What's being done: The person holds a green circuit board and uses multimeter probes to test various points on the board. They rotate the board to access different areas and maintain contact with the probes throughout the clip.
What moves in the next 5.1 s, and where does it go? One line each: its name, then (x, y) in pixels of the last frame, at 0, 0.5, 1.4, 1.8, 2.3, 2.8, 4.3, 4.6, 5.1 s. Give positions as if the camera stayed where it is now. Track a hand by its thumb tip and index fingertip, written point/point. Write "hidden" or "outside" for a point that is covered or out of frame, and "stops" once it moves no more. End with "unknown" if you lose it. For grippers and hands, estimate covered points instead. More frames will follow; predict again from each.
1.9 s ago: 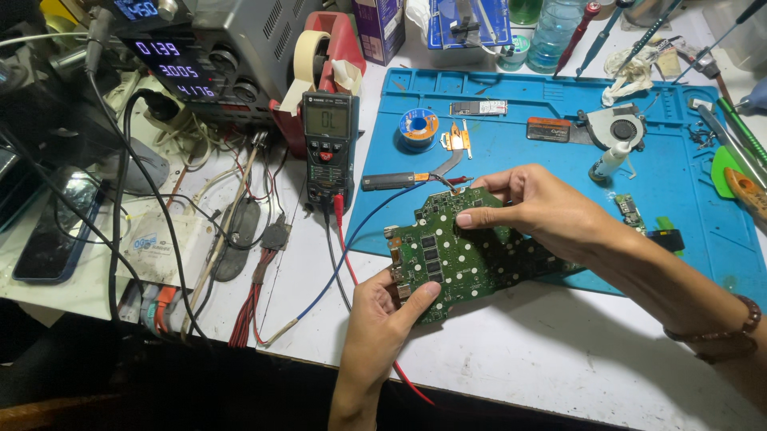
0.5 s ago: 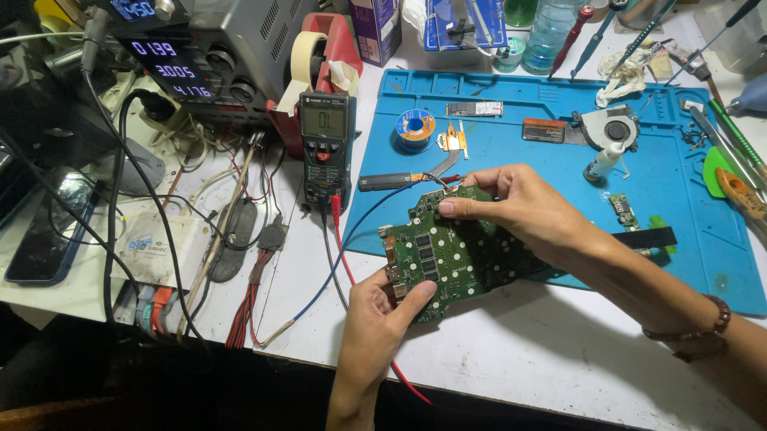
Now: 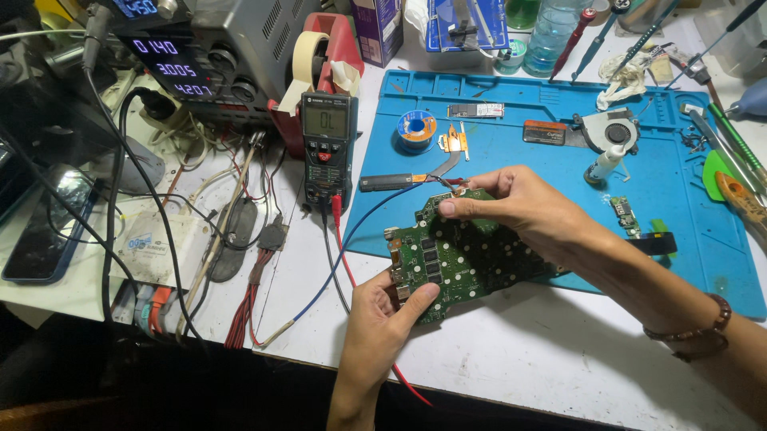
green laptop motherboard: (475, 249) (473, 250) (470, 261) (472, 265) (469, 268) (462, 256) (494, 180) stops
left hand: (435, 285)/(439, 265) (436, 286)/(440, 267) (420, 254)/(413, 225) (426, 238)/(431, 229) (407, 237)/(407, 231) (393, 228)/(391, 217) (427, 178)/(395, 194) (426, 183)/(396, 199) (426, 188)/(403, 202)
right hand: (440, 209)/(437, 218) (435, 209)/(440, 217) (430, 218)/(435, 228) (431, 224)/(441, 238) (464, 225)/(474, 238) (551, 302)/(518, 209) (568, 175)/(549, 168) (568, 179)/(552, 171) (570, 183)/(553, 172)

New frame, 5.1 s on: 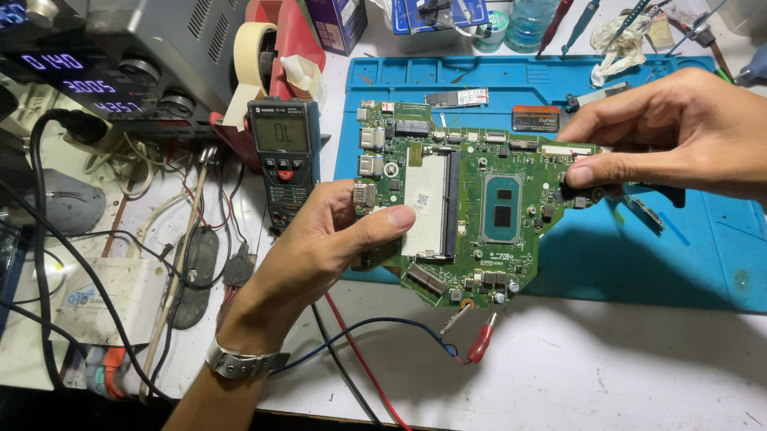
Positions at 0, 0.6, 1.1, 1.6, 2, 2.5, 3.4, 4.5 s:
green laptop motherboard: (491, 196) (492, 197) (489, 167) (484, 171) (485, 173) (482, 170) (481, 170) (476, 166)
left hand: (411, 214)/(385, 232) (409, 219)/(383, 235) (426, 231)/(402, 206) (446, 244)/(442, 215) (448, 247)/(447, 221) (442, 236)/(433, 226) (443, 235)/(438, 236) (431, 229)/(433, 212)
right hand: (579, 182)/(556, 168) (583, 185)/(557, 168) (579, 162)/(564, 133) (565, 165)/(555, 149) (569, 166)/(556, 151) (562, 165)/(556, 153) (563, 167)/(553, 149) (488, 238)/(445, 236)

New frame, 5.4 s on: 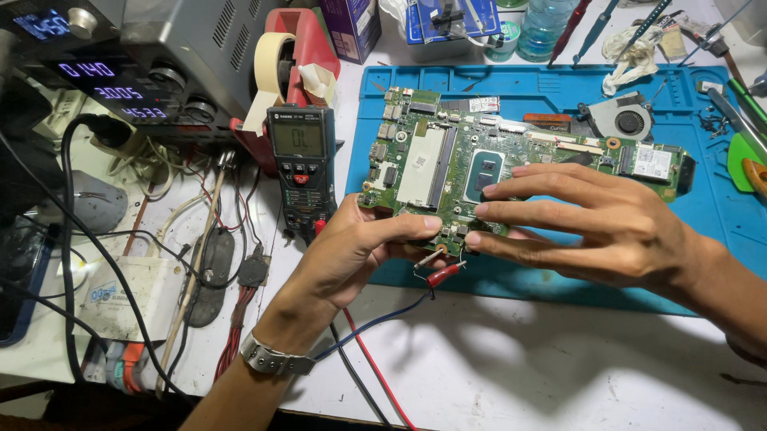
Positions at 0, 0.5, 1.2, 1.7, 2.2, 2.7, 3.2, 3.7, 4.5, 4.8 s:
green laptop motherboard: (479, 169) (479, 166) (476, 166) (477, 166) (478, 166) (479, 166) (476, 163) (490, 169) (476, 165) (454, 150)
left hand: (438, 227)/(435, 217) (439, 224)/(438, 219) (436, 224)/(438, 217) (438, 225)/(439, 224) (435, 222)/(433, 213) (435, 224)/(434, 210) (434, 220)/(432, 202) (442, 233)/(443, 216) (425, 208)/(407, 201) (405, 195)/(362, 177)
right hand: (497, 243)/(472, 236) (490, 248)/(467, 234) (498, 241)/(467, 233) (494, 242)/(455, 234) (498, 247)/(458, 233) (494, 248)/(473, 232) (504, 250)/(466, 224) (492, 252)/(461, 237) (506, 257)/(463, 233) (517, 170)/(541, 213)

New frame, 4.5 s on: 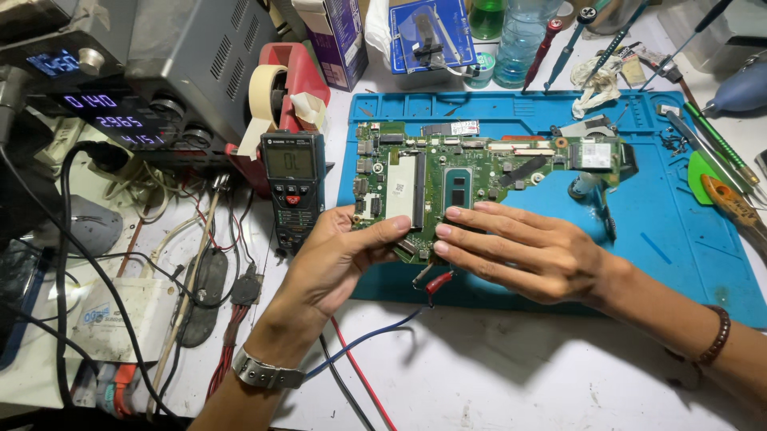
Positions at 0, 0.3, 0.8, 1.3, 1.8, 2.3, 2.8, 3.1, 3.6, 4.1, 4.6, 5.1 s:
green laptop motherboard: (453, 184) (434, 171) (458, 192) (457, 195) (453, 192) (456, 195) (452, 201) (446, 194) (453, 197) (453, 198) (454, 198) (448, 196)
left hand: (408, 225)/(391, 219) (390, 213)/(350, 198) (415, 213)/(409, 208) (409, 216)/(403, 216) (404, 213)/(398, 212) (410, 216)/(403, 213) (420, 232)/(414, 211) (419, 223)/(413, 202) (429, 226)/(425, 194) (428, 228)/(422, 201) (427, 225)/(422, 202) (430, 222)/(415, 200)
right hand: (482, 268)/(442, 247) (490, 189)/(514, 227) (463, 212)/(469, 205) (475, 185)/(490, 196) (507, 158)/(501, 174) (508, 163)/(504, 175) (502, 164)/(497, 178) (494, 183)/(475, 191) (461, 230)/(483, 232) (462, 229)/(489, 230) (456, 210)/(482, 228) (467, 233)/(480, 235)

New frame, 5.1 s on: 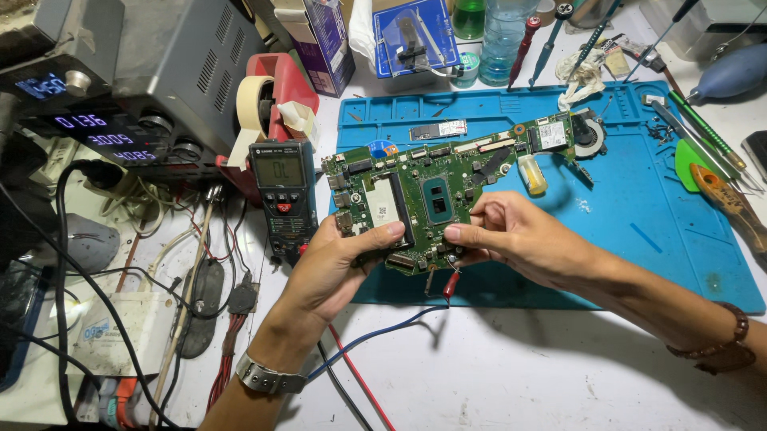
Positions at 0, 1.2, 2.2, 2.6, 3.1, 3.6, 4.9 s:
right hand: (455, 231)/(468, 232) (443, 230)/(473, 237) (440, 214)/(452, 223) (448, 204)/(447, 217) (443, 202)/(465, 219) (450, 204)/(453, 214) (450, 205)/(460, 209)

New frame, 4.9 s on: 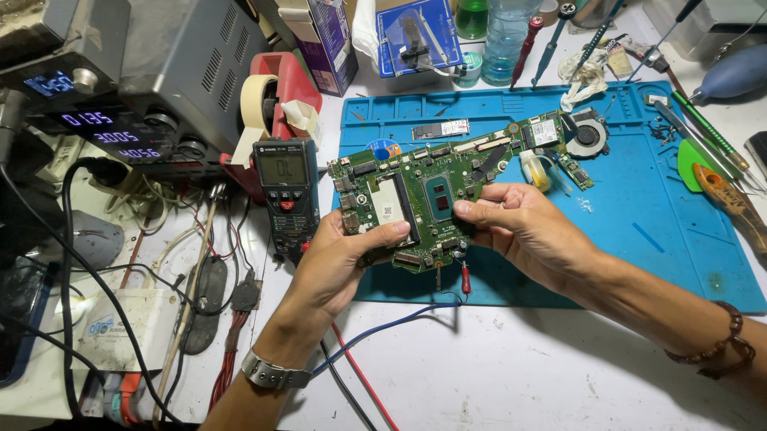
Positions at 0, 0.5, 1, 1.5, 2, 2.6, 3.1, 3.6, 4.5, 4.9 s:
green laptop motherboard: (436, 194) (432, 193) (440, 182) (443, 179) (445, 182) (444, 181) (444, 180) (445, 185) (439, 197) (437, 198)
left hand: (411, 225)/(400, 204) (407, 223)/(396, 202) (425, 234)/(403, 228) (428, 231)/(406, 225) (429, 235)/(414, 233) (425, 234)/(415, 232) (426, 234)/(416, 232) (419, 231)/(412, 218) (410, 220)/(403, 205) (403, 213)/(397, 203)
right hand: (451, 203)/(461, 207) (455, 212)/(448, 211) (449, 216)/(472, 221) (456, 219)/(482, 225) (455, 211)/(482, 213) (459, 198)/(480, 199) (458, 192)/(475, 182) (474, 199)/(497, 190) (465, 198)/(491, 186) (458, 193)/(484, 183)

